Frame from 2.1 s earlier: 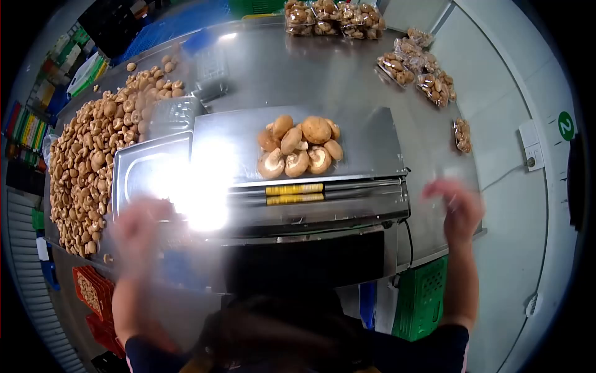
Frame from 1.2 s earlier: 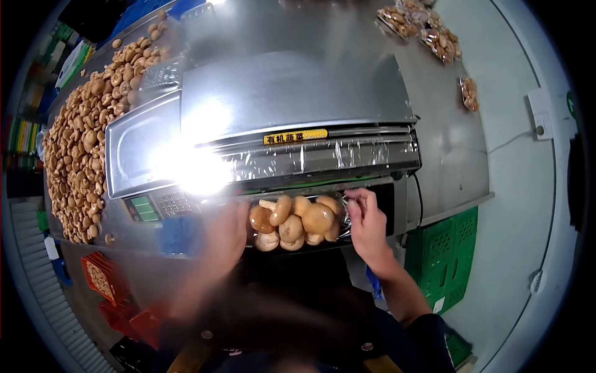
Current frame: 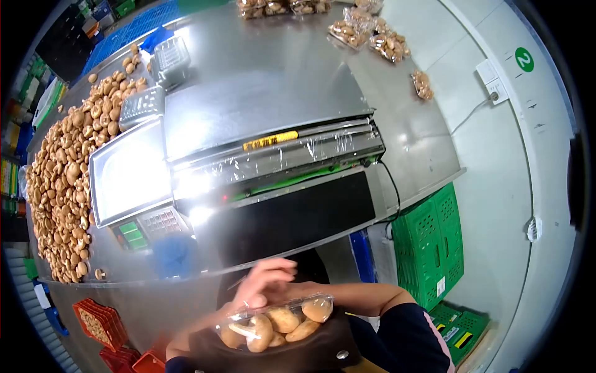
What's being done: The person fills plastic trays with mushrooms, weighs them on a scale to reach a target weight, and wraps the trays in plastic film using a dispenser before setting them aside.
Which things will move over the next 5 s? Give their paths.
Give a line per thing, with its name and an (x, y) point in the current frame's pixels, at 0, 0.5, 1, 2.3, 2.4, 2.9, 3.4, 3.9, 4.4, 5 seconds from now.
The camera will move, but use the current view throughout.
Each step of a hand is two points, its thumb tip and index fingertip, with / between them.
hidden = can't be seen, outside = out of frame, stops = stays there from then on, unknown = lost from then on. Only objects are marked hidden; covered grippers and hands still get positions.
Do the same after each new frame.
clear tray of mushrooms: (276, 323) (284, 261) (366, 57) stops
clear plastic mushroom tray: hidden hidden hidden (121, 117) (120, 116) (53, 163) (70, 247) (73, 242) (74, 240) (73, 232)
left hand: (271, 301)/(286, 278) (269, 256)/(282, 258) (99, 267)/(87, 261) (75, 239)/(61, 239) (75, 240)/(61, 240) (56, 236)/(42, 228) (67, 243)/(69, 244) (68, 247)/(70, 248) (70, 248)/(71, 246) (76, 249)/(75, 244)
right hand: (254, 302)/(249, 301) (306, 232)/(296, 240) (262, 117)/(257, 110) (131, 125)/(127, 95) (132, 124)/(125, 96) (54, 178)/(58, 152) (59, 231)/(73, 234) (71, 220)/(77, 217) (75, 221)/(81, 220) (70, 225)/(75, 224)

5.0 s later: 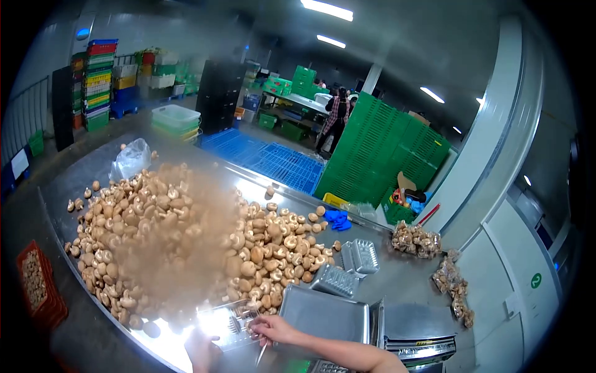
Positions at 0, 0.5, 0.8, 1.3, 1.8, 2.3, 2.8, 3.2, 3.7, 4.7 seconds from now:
clear plastic mushroom tray: (229, 325) (226, 334) (228, 332) (233, 331) (226, 334) (211, 339) (192, 336) (189, 334) (198, 334) (212, 332)
left hand: (209, 335)/(205, 327) (203, 341)/(201, 341) (205, 340)/(202, 340) (212, 341)/(210, 340) (205, 342)/(203, 342) (193, 347)/(191, 345) (173, 340)/(171, 339) (171, 339)/(169, 337) (176, 344)/(175, 340) (190, 346)/(191, 344)
right hand: (252, 327)/(250, 326) (248, 335)/(244, 334) (249, 333)/(245, 331) (255, 332)/(251, 329) (247, 333)/(245, 325) (234, 338)/(232, 334) (208, 333)/(208, 331) (204, 331)/(204, 329) (214, 332)/(214, 332) (236, 332)/(235, 330)

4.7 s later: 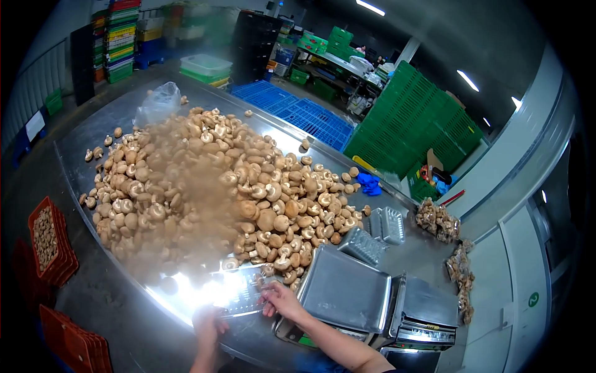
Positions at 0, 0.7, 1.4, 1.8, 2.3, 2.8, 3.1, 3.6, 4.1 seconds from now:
clear plastic mushroom tray: (238, 292) (426, 117) (235, 306) (224, 311) (212, 257) (227, 274) (273, 278) (338, 289) (336, 291)
round brown mushroom: hidden hidden hidden hidden (234, 253) (253, 281) (302, 288) (358, 304) (358, 318)
small mushroom with pale stem: hidden hidden hidden hidden hidden (226, 248) (257, 253) (332, 271) (330, 265)
left hand: (213, 308)/(214, 304) (219, 312)/(219, 308) (208, 313)/(206, 306) (205, 319)/(202, 312) (195, 259)/(198, 258) (203, 276)/(203, 274) (245, 281)/(245, 274) (316, 293)/(315, 278) (330, 281)/(336, 265)
right hand: (264, 292)/(262, 290) (410, 152)/(404, 145) (254, 301)/(256, 296) (245, 305)/(244, 303) (235, 257)/(233, 256) (252, 281)/(253, 266) (298, 286)/(302, 271) (356, 299)/(362, 290) (366, 314)/(370, 300)

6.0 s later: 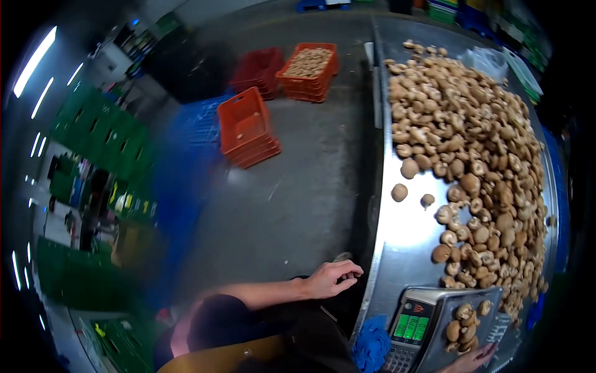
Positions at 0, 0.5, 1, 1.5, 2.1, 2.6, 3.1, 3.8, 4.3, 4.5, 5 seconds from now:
left hand: (356, 281)/(361, 274) (312, 305)/(317, 297) (314, 311)/(319, 305) (318, 313)/(323, 306) (324, 317)/(319, 314) (361, 334)/(364, 332) (469, 298)/(475, 295) (483, 265)/(487, 255) (437, 286)/(454, 272) (468, 317)/(493, 301) (461, 344)/(481, 334)
right hand: (491, 342)/(495, 343) (414, 296)/(419, 296) (403, 303)/(406, 300) (402, 303)/(401, 300) (395, 307)/(398, 301) (389, 356)/(396, 351) outside outside (467, 368)/(473, 367) (477, 360)/(483, 359) (477, 345)/(480, 342)

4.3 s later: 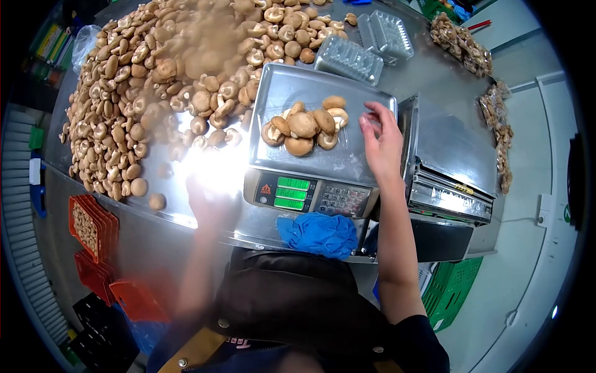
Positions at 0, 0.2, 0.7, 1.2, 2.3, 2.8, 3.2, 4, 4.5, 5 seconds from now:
left hand: (225, 185)/(210, 164) (256, 152)/(237, 114) (316, 136)/(308, 105) (318, 141)/(307, 108) (213, 192)/(203, 179) (177, 213)/(154, 207) (176, 215)/(158, 207) (177, 217)/(161, 208) stops
right hand: (363, 119)/(367, 106) (355, 102)/(360, 88) (329, 106)/(331, 95) (326, 115)/(334, 100) outside outside outside outside (231, 4)/outside (232, 10)/outside

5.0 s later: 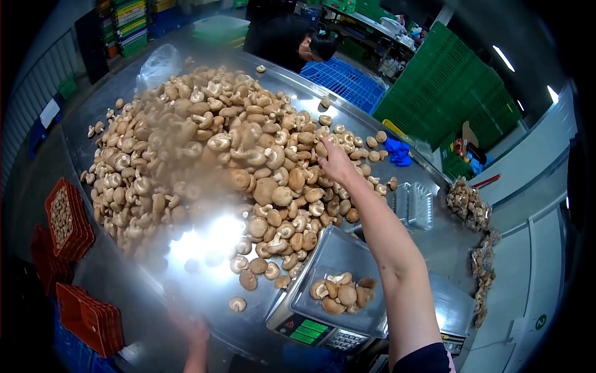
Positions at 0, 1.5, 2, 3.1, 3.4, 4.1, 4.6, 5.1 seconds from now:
clear plastic mushroom tray: (342, 293) (343, 295) (355, 307) (451, 315) stops
round brown mushroom: (346, 295) (346, 295) (357, 308) (457, 314) (459, 316) stops
left hand: (195, 314)/(184, 301) (312, 297)/(312, 278) (319, 308)/(322, 287) (437, 320)/(440, 305) (441, 325)/(443, 309) (436, 270)/(433, 247) (418, 339)/(433, 334) (426, 347)/(430, 345)
right hand: (322, 159)/(324, 138) (366, 311)/(383, 283) (376, 326)/(396, 299) (457, 328)/(469, 310) (459, 328)/(470, 310) (472, 332)/(481, 320) (462, 347)/(466, 339) (466, 353)/(466, 351)

